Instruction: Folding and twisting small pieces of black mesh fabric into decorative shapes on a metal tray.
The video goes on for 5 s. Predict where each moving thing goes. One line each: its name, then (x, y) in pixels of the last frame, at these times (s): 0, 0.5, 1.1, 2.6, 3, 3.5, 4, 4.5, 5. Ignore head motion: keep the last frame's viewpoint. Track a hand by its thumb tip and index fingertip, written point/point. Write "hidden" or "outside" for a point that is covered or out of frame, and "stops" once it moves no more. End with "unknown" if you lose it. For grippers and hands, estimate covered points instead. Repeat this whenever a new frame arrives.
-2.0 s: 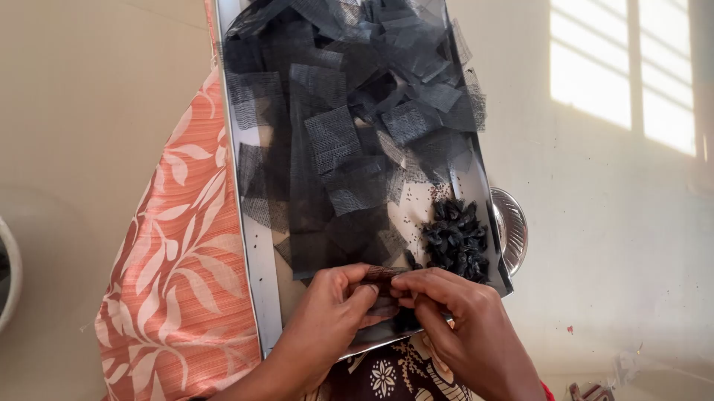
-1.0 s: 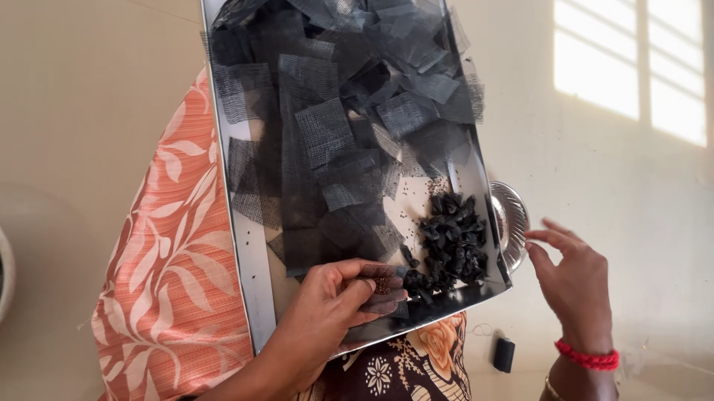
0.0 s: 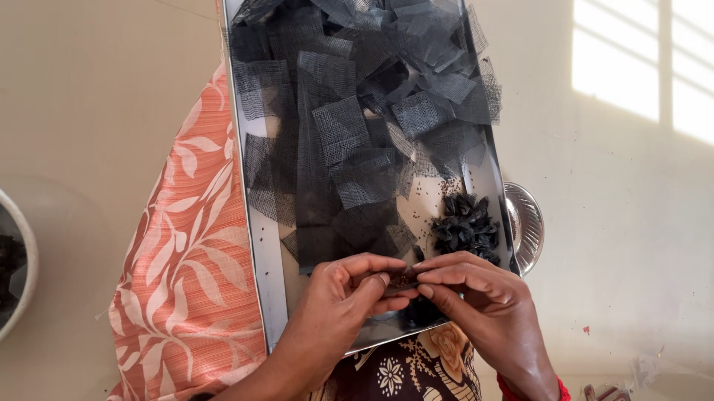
small black mesh piece: (402, 280) (405, 281) (419, 274) (418, 284) (415, 289) (419, 292) (404, 286) (395, 284) (390, 283)
left hand: (386, 272)/(407, 268) (388, 277)/(410, 273) (398, 290)/(410, 276) (410, 292)/(413, 285) (410, 293)/(413, 292) (413, 300)/(417, 291) (402, 291)/(406, 291) (384, 284)/(388, 282) (374, 287)/(375, 278)
right hand: (429, 291)/(420, 277) (433, 283)/(425, 271) (434, 287)/(433, 262) (428, 297)/(420, 273) (427, 301)/(421, 282) (430, 304)/(421, 288) (415, 293)/(412, 284) (407, 293)/(403, 286) (409, 285)/(406, 280)

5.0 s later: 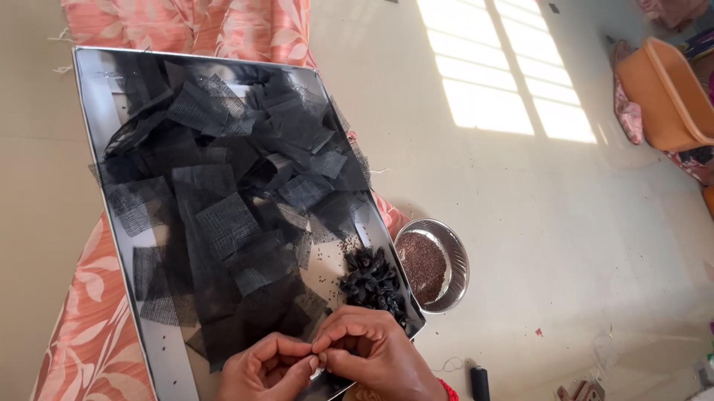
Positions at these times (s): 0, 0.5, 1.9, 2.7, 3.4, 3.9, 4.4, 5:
small black mesh piece: (317, 355) (317, 355) (326, 350) (328, 346) (333, 355) (337, 350) (340, 337) hidden
left hand: (310, 361)/(311, 350) (308, 359)/(311, 354) (326, 357)/(327, 354) (323, 349)/(330, 349) (324, 349)/(337, 351) (331, 359)/(334, 350) (329, 355)/(330, 321) (270, 318)/(274, 298)
right hand: (323, 358)/(318, 354) (325, 361)/(323, 359) (336, 357)/(331, 346) (338, 352)/(332, 346) (347, 361)/(344, 354) (349, 349)/(342, 342) (356, 342)/(353, 333) (305, 329)/(304, 309)

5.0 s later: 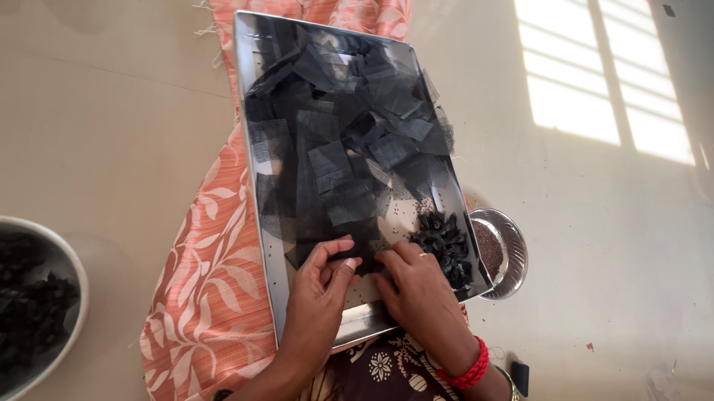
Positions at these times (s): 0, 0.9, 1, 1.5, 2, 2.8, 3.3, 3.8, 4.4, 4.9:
small black mesh piece: (366, 256) (366, 269) (367, 272) (369, 271) (360, 261) (376, 276) (369, 283) (370, 287) (372, 290) (379, 282)
left hand: (353, 258)/(356, 246) (349, 251)/(363, 247) (362, 258)/(366, 251) (353, 256)/(363, 255) (357, 262)/(361, 256) (370, 276)/(376, 261) (367, 274)/(373, 270) (367, 279)/(365, 262) (369, 281)/(386, 268) (374, 286)/(384, 273)
right hand: (378, 277)/(380, 260) (398, 291)/(400, 278) (391, 296)/(392, 281) (392, 298)/(393, 280) (416, 291)/(415, 282) (392, 317)/(387, 297) (471, 271)/(472, 263) (453, 283)/(455, 267) (458, 279)/(455, 281) (478, 278)/(470, 272)

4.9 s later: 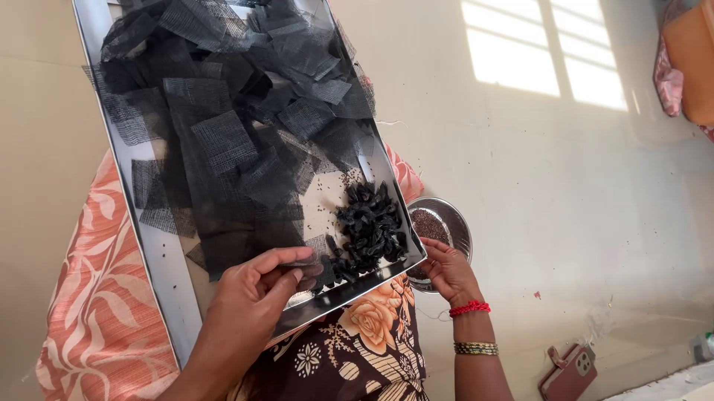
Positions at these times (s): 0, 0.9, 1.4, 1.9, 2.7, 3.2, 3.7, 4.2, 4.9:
small black mesh piece: (306, 265) (304, 268) (303, 276) (303, 271) (305, 280) (311, 279) (309, 277) (313, 282) (317, 279)
left hand: (299, 271)/(313, 255) (296, 273)/(307, 258) (301, 277)/(315, 260) (301, 275)/(318, 262) (304, 274)/(322, 262) (304, 276)/(323, 264) (300, 274)/(319, 264) (305, 276)/(323, 265) (307, 279)/(325, 268)
right hand: (428, 244)/(420, 239) (438, 244)/(434, 238) (326, 275)/(312, 269) (331, 273)/(317, 265) (334, 274)/(320, 264) (378, 258)/(362, 245) (463, 226)/(464, 214) (334, 300)/(321, 273) (335, 285)/(325, 272)

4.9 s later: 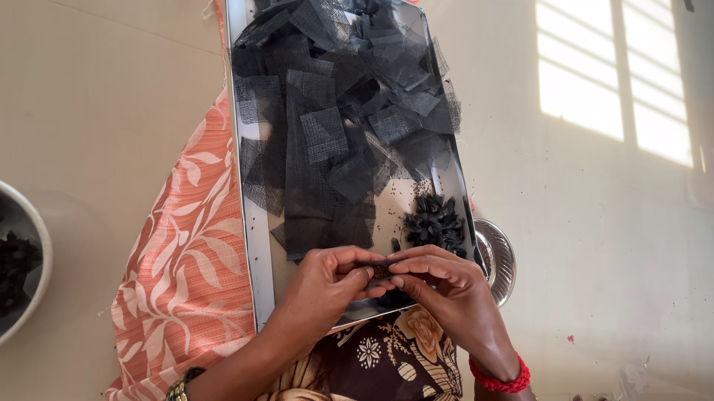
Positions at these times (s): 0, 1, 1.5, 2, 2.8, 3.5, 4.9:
small black mesh piece: (380, 272) (387, 267) (387, 277) (379, 271) (394, 275) (388, 282) (403, 285)
left hand: (372, 270)/(388, 263) (375, 266)/(382, 264) (380, 281)/(380, 270) (381, 278)/(380, 248) (388, 278)/(390, 277) (385, 278)/(389, 278) (400, 296)/(401, 286)
right hand: (398, 280)/(390, 266) (403, 274)/(397, 262) (394, 281)/(386, 266) (391, 285)/(382, 268) (403, 279)/(395, 271) (395, 289)/(390, 275) (412, 282)/(402, 277)

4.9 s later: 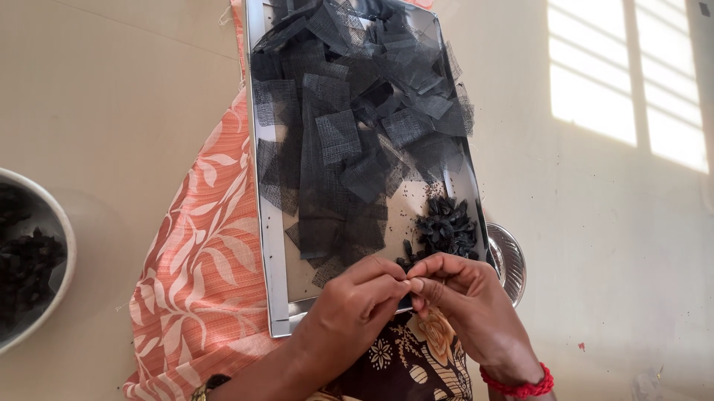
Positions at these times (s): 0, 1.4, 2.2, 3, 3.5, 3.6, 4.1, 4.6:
small black mesh piece: hidden hidden hidden (366, 223) (373, 231) (371, 235) (361, 260) (364, 258)
left hand: (405, 295)/(407, 285) (395, 280)/(400, 279) (347, 238)/(349, 220) (344, 237)/(342, 215) (351, 233)/(346, 211) (356, 234)/(353, 212) (357, 250)/(371, 252) (356, 247)/(372, 249)
right hand: (418, 282)/(408, 277) (410, 282)/(407, 273) (444, 252)/(446, 236) (374, 229)/(384, 197) (394, 233)/(397, 212) (395, 241)/(397, 217) (517, 225)/(516, 215) (458, 283)/(460, 285)

